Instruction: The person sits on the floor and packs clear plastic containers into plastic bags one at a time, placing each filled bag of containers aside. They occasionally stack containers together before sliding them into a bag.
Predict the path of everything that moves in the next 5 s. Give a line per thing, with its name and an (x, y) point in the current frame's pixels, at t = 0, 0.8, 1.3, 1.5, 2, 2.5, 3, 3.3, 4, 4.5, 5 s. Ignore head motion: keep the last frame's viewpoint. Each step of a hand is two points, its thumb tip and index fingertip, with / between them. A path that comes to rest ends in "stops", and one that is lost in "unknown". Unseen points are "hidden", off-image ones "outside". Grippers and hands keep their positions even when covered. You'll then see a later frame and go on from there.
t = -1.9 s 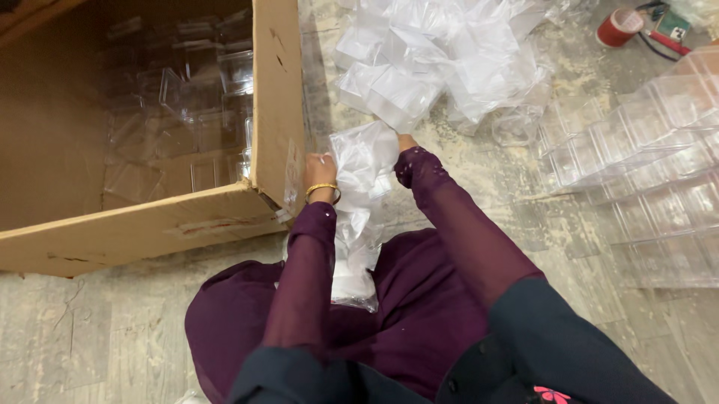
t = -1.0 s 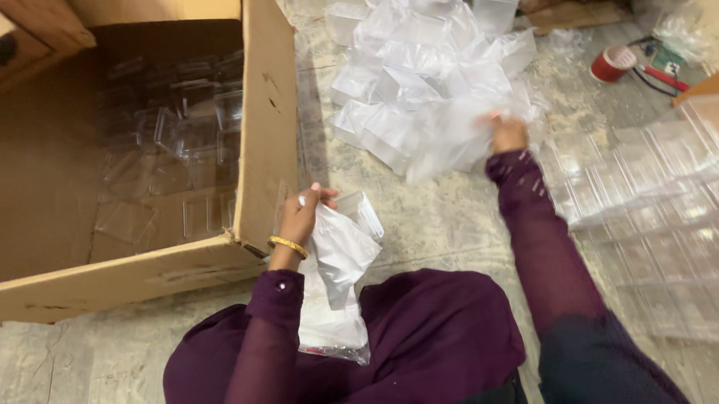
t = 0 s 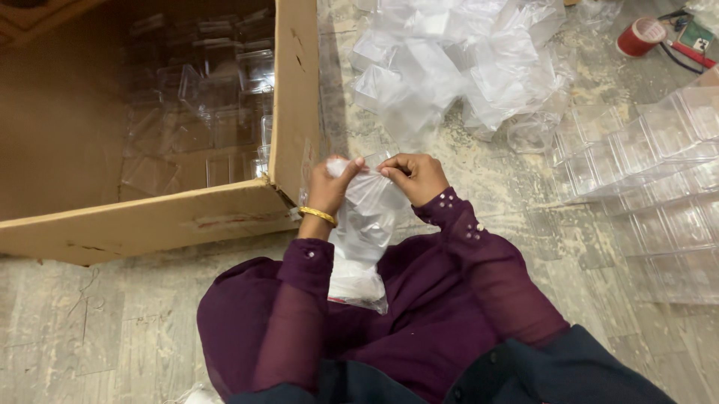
bunch of thin plastic bags: (362, 219) (373, 227) (342, 216) (352, 219) (354, 211) (347, 228) (344, 187) (347, 184) (378, 213) stops
clear plastic container: (376, 171) (376, 171) (376, 171) (376, 171) (376, 171) (377, 184) (424, 185) (469, 139) stops
translucent plastic bag: (368, 202) (375, 226) (362, 185) (347, 155) (358, 152) (377, 181) (428, 182) (471, 140) (479, 140) stops
left hand: (361, 161)/(359, 168) (345, 164)/(354, 174) (344, 161)/(334, 169) (345, 168)/(339, 165) (339, 151)/(344, 153) (346, 169)/(342, 158) (317, 129)/(322, 129) (308, 124)/(326, 137) (369, 166)/(370, 166) (368, 168)/(370, 167) (366, 170)/(365, 171)
right hand: (385, 171)/(382, 169) (413, 161)/(411, 179) (390, 136)/(390, 139) (388, 145)/(380, 145) (395, 138)/(388, 140) (400, 147)/(394, 150) (462, 148)/(449, 155) (490, 134)/(488, 128) (398, 173)/(393, 172) (391, 171)/(391, 169) (392, 164)/(389, 163)

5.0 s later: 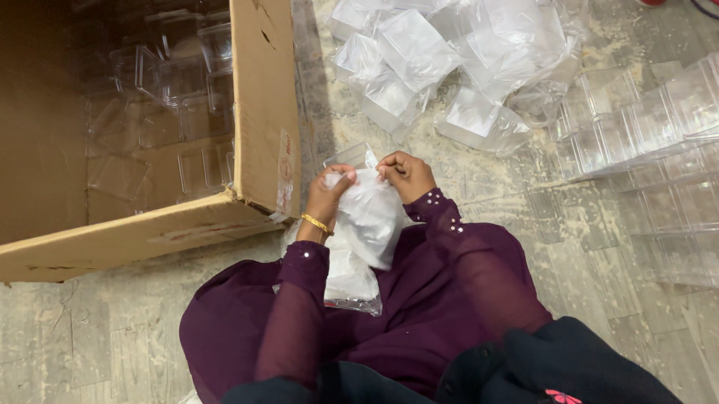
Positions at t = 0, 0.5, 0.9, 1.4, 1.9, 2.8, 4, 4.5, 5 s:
bunch of thin plastic bags: (365, 219) (364, 217) (340, 225) (346, 215) (354, 227) (359, 209) (368, 237) (348, 244) (353, 241)
clear plastic container: (353, 163) (353, 163) (353, 163) (353, 163) (371, 170) (424, 48) (413, 21) stops
translucent plastic bag: (368, 208) (371, 203) (356, 177) (355, 147) (369, 164) (425, 50) (418, 27) stops
translucent plastic bag: hidden hidden hidden hidden hidden hidden (376, 228) (364, 208) (360, 189)
left hand: (353, 176)/(353, 175) (324, 167)/(326, 173) (315, 153)/(308, 159) (327, 147)/(330, 144) (338, 168)/(335, 167) (320, 151)/(344, 163) (326, 186)/(336, 185) (329, 173)/(322, 177) (333, 158)/(333, 157)
right hand: (383, 166)/(379, 164) (420, 140)/(403, 160) (362, 131)/(357, 128) (379, 127)/(375, 127) (386, 134)/(386, 137) (463, 46)/(456, 45) (433, 165)/(420, 187) (372, 149)/(370, 149) (372, 137)/(364, 136)

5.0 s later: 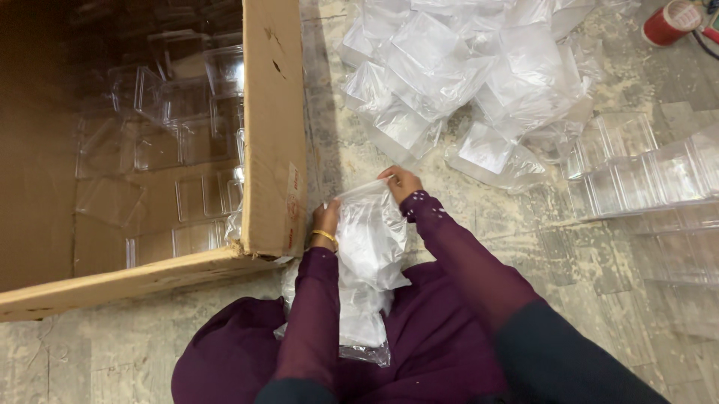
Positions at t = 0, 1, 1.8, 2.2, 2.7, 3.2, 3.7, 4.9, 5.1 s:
bunch of thin plastic bags: (359, 281) (337, 247) (473, 257) (477, 250) (482, 241) (488, 230) (388, 312) (384, 345) (384, 349)
clear plastic container: (368, 224) (362, 232) (440, 128) (486, 66) (486, 66) hidden hidden hidden hidden
translucent plastic bag: (371, 230) (364, 224) (443, 127) (489, 72) (489, 72) hidden hidden hidden hidden
stack of clear plastic containers: (649, 177) (649, 177) (649, 177) (685, 168) (696, 165) (522, 187) (414, 196) outside outside
clear plastic container: hidden hidden hidden outside outside (595, 173) (424, 189) outside outside
left hand: (341, 192)/(340, 190) (361, 155)/(354, 151) (528, 205)/(546, 197) outside outside (587, 215)/(594, 191) (397, 234)/(413, 191) (368, 245)/(374, 256) (332, 236)/(337, 257)
right hand: (384, 175)/(375, 172) (391, 189)/(377, 194) (560, 251)/(581, 245) (591, 215)/(654, 221) (591, 189)/(655, 191) (481, 262)/(488, 227) (411, 242)/(409, 214) (421, 241)/(414, 240) (460, 234)/(441, 259)

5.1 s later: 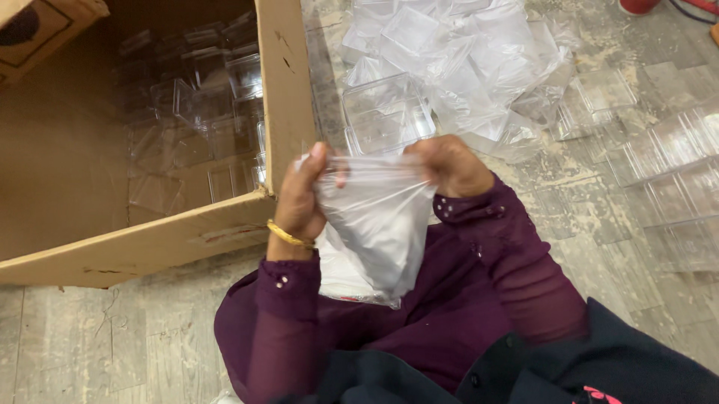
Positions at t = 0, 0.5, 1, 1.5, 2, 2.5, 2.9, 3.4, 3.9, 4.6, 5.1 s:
bunch of thin plastic bags: (371, 236) (343, 214) (362, 210) (354, 225) (366, 217) (371, 234) (354, 225) (362, 213) (367, 229) (357, 257) (333, 274)
clear plastic container: (385, 110) (385, 110) (385, 110) (385, 110) (392, 135) (391, 162) (406, 183) (454, 98) hidden hidden hidden
translucent plastic bag: (376, 213) (381, 140) (384, 131) (389, 141) (396, 173) (402, 153) (397, 179) (455, 100) hidden hidden hidden
clear plastic container: hidden hidden hidden hidden (415, 241) (415, 241) (415, 241) (415, 241) (415, 241) (449, 179) (303, 194)
left hand: (323, 147)/(330, 167) (333, 98)/(322, 110) (328, 89)/(335, 90) (335, 122)/(340, 128) (342, 120)/(348, 116) (343, 150)/(343, 151) (354, 132)/(344, 124) (372, 149)/(371, 144) (365, 179)/(372, 163) (366, 179)/(378, 168) (273, 206)/(314, 169)
right hand: (421, 141)/(411, 167) (439, 57)/(430, 58) (427, 69)/(413, 57) (413, 105)/(410, 96) (419, 106)/(411, 97) (413, 134)/(415, 120) (417, 116)/(415, 106) (487, 68)/(478, 79) (429, 171)/(438, 166) (493, 142)/(486, 128) (403, 197)/(395, 205)

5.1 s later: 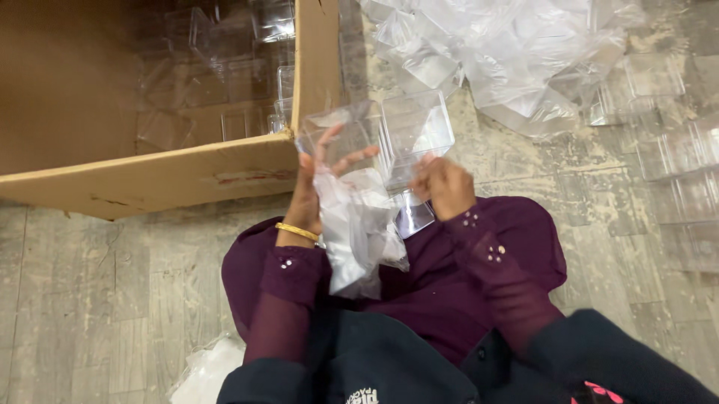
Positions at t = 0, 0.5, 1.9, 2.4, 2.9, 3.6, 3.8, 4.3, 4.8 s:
bunch of thin plastic bags: (351, 230) (319, 214) (344, 243) (346, 249) (329, 230) (333, 217) (354, 224) (371, 215) (383, 209)
clear plastic container: (339, 137) (326, 121) (363, 160) (372, 169) (384, 170) (362, 151) (381, 162) (397, 144) (425, 124)
clear plastic lid: (413, 213) (406, 216) (407, 168) (400, 169) (392, 165) (384, 143) (382, 145) (402, 117) (426, 109)
left hand: (299, 151)/(341, 120) (274, 113)/(323, 100) (338, 138)/(373, 139) (346, 138)/(360, 135) (353, 138)/(347, 146) (331, 125)/(333, 85) (380, 185)/(383, 101) (360, 110)/(373, 88) (410, 154)/(404, 90)
right hand: (426, 163)/(414, 172) (403, 220)/(421, 191) (397, 220)/(418, 94) (390, 226)/(398, 107) (392, 222)/(393, 102) (385, 196)/(396, 86) (386, 189)/(385, 98) (389, 178)/(429, 113) (444, 174)/(448, 112)

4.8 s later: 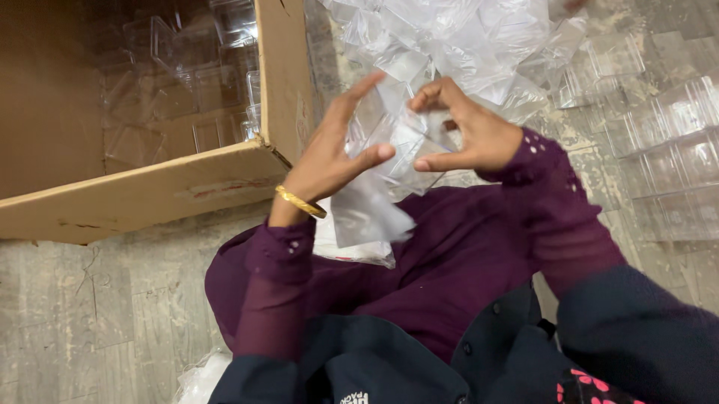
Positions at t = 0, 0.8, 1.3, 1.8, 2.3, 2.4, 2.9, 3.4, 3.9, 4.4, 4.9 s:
bunch of thin plastic bags: (365, 208) (367, 172) (371, 177) (374, 179) (385, 197) (386, 196) (347, 187) (355, 178) (358, 196) (362, 184) (357, 161)
clear plastic container: (399, 118) (395, 93) (395, 93) (395, 93) (395, 93) (395, 93) (395, 93) (395, 93) (394, 114) (442, 183) (528, 97)
clear plastic lid: (399, 103) (395, 87) (395, 87) (395, 87) (395, 87) (395, 87) hidden hidden hidden hidden hidden
translucent plastic bag: hidden hidden (373, 160) (377, 160) (397, 169) (402, 167) (412, 116) (383, 91) (385, 90) (432, 164) (529, 97)
left hand: (387, 149)/(375, 86) (341, 98)/(344, 94) (357, 117)/(357, 111) (349, 103)/(353, 118) (326, 108)/(329, 129) (343, 113)/(334, 134) (348, 90)/(335, 89) (339, 82)/(345, 80) (346, 121)/(347, 117) (387, 81)/(383, 76) (345, 88)/(364, 114)
right hand: (424, 167)/(422, 104) (362, 161)/(359, 154) (391, 131)/(396, 125) (395, 109)/(383, 101) (500, 91)/(470, 128) (518, 83)/(482, 124) (426, 69)/(421, 67) (427, 71)/(416, 63) (424, 100)/(419, 89) (432, 113)/(410, 118) (584, 83)/(565, 89)

